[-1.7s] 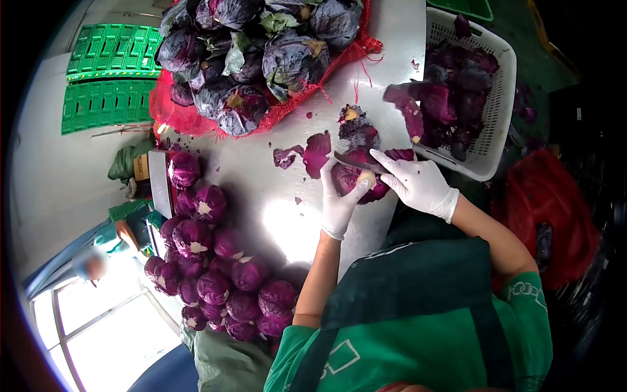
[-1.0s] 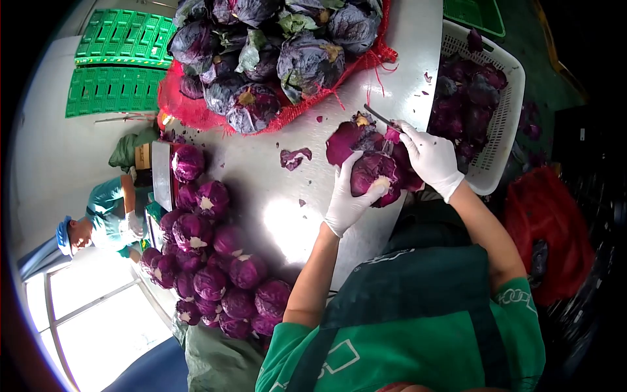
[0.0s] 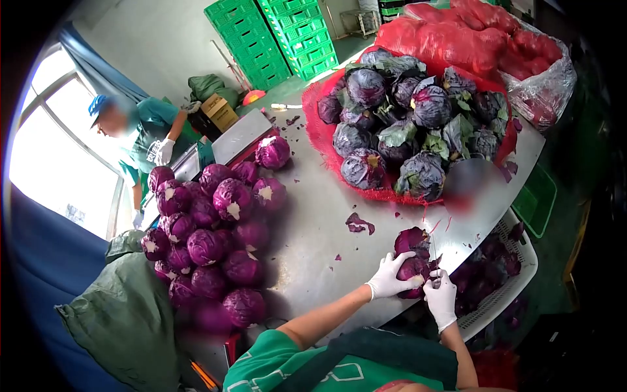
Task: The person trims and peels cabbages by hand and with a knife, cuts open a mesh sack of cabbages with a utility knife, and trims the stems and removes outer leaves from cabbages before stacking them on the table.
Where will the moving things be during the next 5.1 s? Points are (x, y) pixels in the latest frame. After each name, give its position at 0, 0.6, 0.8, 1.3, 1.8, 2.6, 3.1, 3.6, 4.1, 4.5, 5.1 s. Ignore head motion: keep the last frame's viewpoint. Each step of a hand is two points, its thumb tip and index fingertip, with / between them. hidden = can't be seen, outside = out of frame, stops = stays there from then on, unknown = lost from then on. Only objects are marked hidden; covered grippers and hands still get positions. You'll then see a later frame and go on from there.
purple cabbage with cut stem: (412, 275) (405, 267) (405, 265) (418, 277) (418, 275) (414, 272) (417, 275) (414, 274) (416, 274) (416, 275) (406, 268)
small curved knife: (432, 274) (433, 266) (434, 275) (424, 261) (421, 261) (437, 271) (432, 260) (468, 254) (432, 270) (434, 267) (425, 266)
left hand: (418, 284)/(413, 252) (412, 280)/(388, 247) (409, 275)/(390, 241) (414, 293)/(413, 252) (414, 292)/(413, 249) (411, 291)/(409, 246) (412, 295)/(417, 251) (408, 293)/(412, 250) (412, 292)/(415, 250) (410, 293)/(416, 252) (411, 285)/(393, 250)
right hand: (428, 280)/(432, 275) (415, 278)/(419, 278) (435, 275)/(437, 273) (421, 274)/(426, 260) (423, 268)/(427, 262) (434, 275)/(436, 270) (422, 274)/(431, 269) (456, 263)/(461, 265) (427, 279)/(429, 283) (431, 281)/(431, 287) (419, 271)/(426, 270)

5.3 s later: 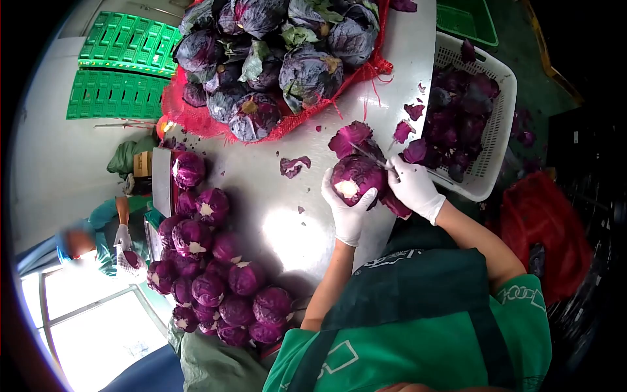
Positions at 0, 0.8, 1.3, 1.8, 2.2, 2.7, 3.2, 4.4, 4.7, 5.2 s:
purple cabbage with cut stem: (359, 180) (341, 196) (363, 179) (369, 178) (367, 175) (375, 177) (367, 191) (355, 195) (353, 191) (347, 198)
small curved knife: (377, 161) (385, 148) (380, 156) (376, 163) (372, 170) (390, 157) (362, 168) hidden hidden (367, 170)
left hand: (374, 190)/(332, 168) (342, 200)/(315, 186) (375, 197)/(339, 160) (388, 189)/(346, 162) (385, 185)/(345, 157) (389, 190)/(347, 162) (379, 210)/(344, 169) (368, 216)/(336, 181) (370, 210)/(328, 181) (365, 214)/(322, 188)
right hand: (390, 169)/(391, 166) (373, 159)/(377, 157) (366, 170)/(374, 156) (421, 130)/(416, 114) (385, 181)/(381, 156) (394, 159)/(391, 144) (366, 193)/(368, 161) (395, 140)/(399, 144) (362, 207)/(362, 167) (365, 184)/(368, 167)

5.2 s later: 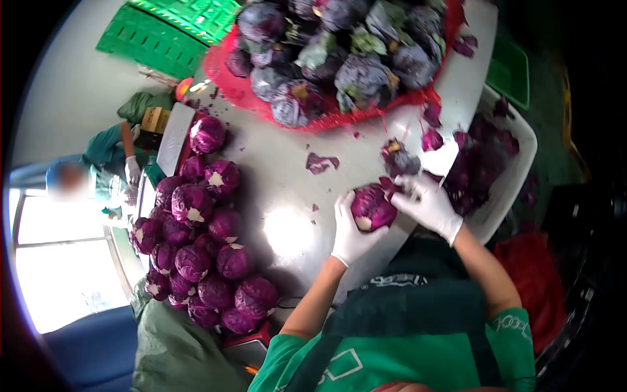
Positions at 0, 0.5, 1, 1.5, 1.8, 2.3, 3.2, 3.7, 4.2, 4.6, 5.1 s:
purple cabbage with cut stem: (372, 208) (374, 210) (371, 223) (356, 209) (366, 208) (369, 210) (366, 225) (372, 214) (368, 214) (371, 208) (379, 201)
small curved knife: (400, 186) (395, 197) (404, 174) (377, 201) (376, 200) (405, 173) (451, 126) (400, 175) (384, 187) (395, 169) (385, 205)
left hand: (384, 228)/(351, 192) (388, 220)/(352, 196) (385, 238)/(361, 198) (344, 209)/(340, 197) (359, 209)/(349, 198) (361, 210)/(349, 190) (367, 248)/(346, 202) (339, 211)/(365, 202) (347, 228)/(344, 222) (376, 231)/(349, 197) (390, 221)/(358, 180)
right hand: (395, 199)/(400, 184) (391, 203)/(391, 194) (403, 180)/(405, 179) (371, 225)/(375, 187) (375, 224)/(381, 185) (426, 166)/(427, 156) (442, 146)/(455, 128) (388, 194)/(384, 190) (378, 197)/(374, 189) (384, 176)/(389, 163) (397, 216)/(400, 189)

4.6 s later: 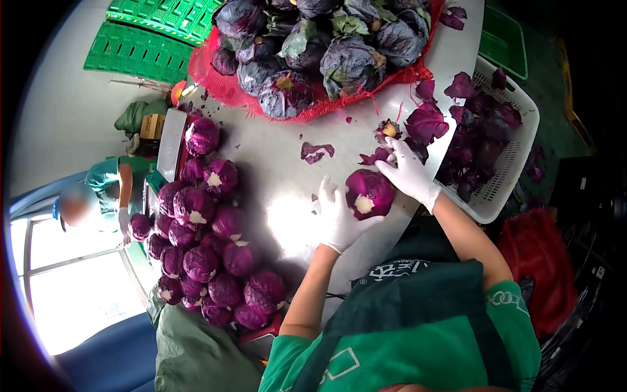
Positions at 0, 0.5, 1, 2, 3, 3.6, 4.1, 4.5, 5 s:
purple cabbage with cut stem: (369, 194) (376, 186) (381, 185) (380, 191) (391, 185) (392, 190) (377, 196) (377, 191) (376, 183)
small curved knife: (390, 152) (382, 190) (381, 171) hidden hidden (411, 164) (394, 162) (381, 160) (382, 154)
left hand: (376, 217)/(345, 184) (389, 206)/(352, 166) (393, 197)/(361, 164) (388, 213)/(361, 172) (391, 209)/(374, 166) (337, 137)/(324, 123) (137, 250)/(124, 251) (232, 194)/(213, 165) (386, 205)/(355, 171)
right hand: (379, 160)/(384, 145) (395, 200)/(396, 172) (393, 186)/(395, 161) (401, 157)/(406, 129) (388, 189)/(395, 157) (398, 193)/(402, 163) (379, 195)/(379, 164) (377, 191)/(381, 160) (375, 173)/(384, 153)

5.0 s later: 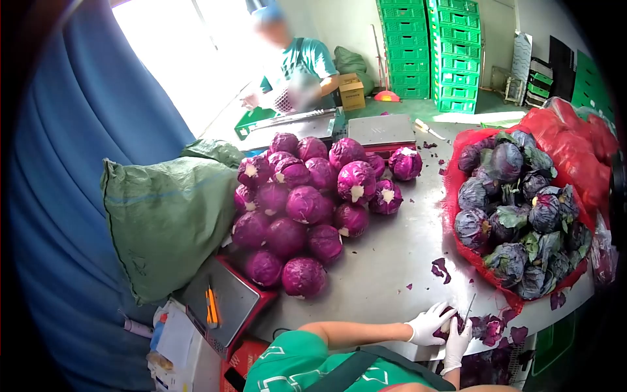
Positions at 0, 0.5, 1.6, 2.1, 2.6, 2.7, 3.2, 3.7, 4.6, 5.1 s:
purple cabbage with cut stem: (448, 324) (448, 324) (453, 326) (460, 332) (459, 331) (460, 332) (458, 333) (456, 333) (446, 323) (444, 324)
small curved knife: (466, 317) (463, 322) (460, 330) (476, 328) (481, 321) (476, 320) (473, 329) (476, 327) (460, 330) (459, 324)
left hand: (439, 339)/(453, 308) (443, 338)/(455, 304) (444, 337)/(460, 305) (447, 346)/(467, 314) (446, 346)/(466, 315) (447, 346)/(466, 317) (454, 351)/(468, 329) (450, 351)/(468, 331) (439, 334)/(449, 305) (441, 331)/(455, 311)
right hand: (454, 320)/(464, 317) (455, 326)/(464, 319) (457, 333)/(467, 320) (462, 337)/(473, 330) (474, 327)/(476, 327) (466, 328)/(476, 323) (466, 339)/(469, 342) (470, 337)/(473, 338) (447, 336)/(456, 324) (449, 332)/(457, 324)

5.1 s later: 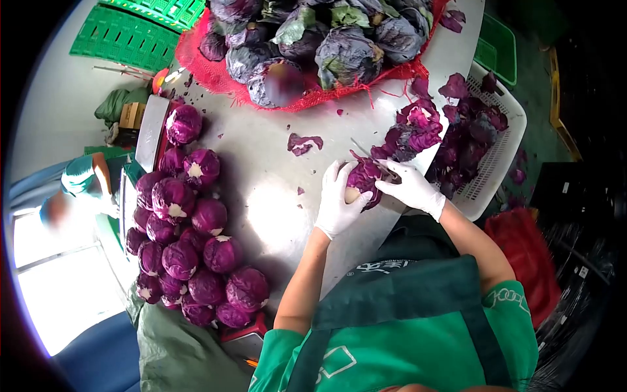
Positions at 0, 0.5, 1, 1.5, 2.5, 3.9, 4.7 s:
purple cabbage with cut stem: (362, 184) (362, 188) (355, 196) (342, 203) (355, 204) (351, 210) (339, 220)
small curved knife: (377, 164) (361, 176) (359, 185) (357, 195) (365, 180) (358, 219) (349, 215)
left hand: (367, 195)/(352, 165) (370, 202)/(360, 172) (358, 213)/(345, 181) (350, 222)/(328, 188) (364, 219)/(345, 180) (363, 228)/(346, 191) (352, 241)/(324, 210)
right hand: (376, 185)/(377, 164) (381, 187)/(377, 164) (410, 133)/(402, 133) (361, 206)/(361, 185) (360, 201)/(367, 183) (372, 217)/(374, 206) (353, 232)/(345, 206)

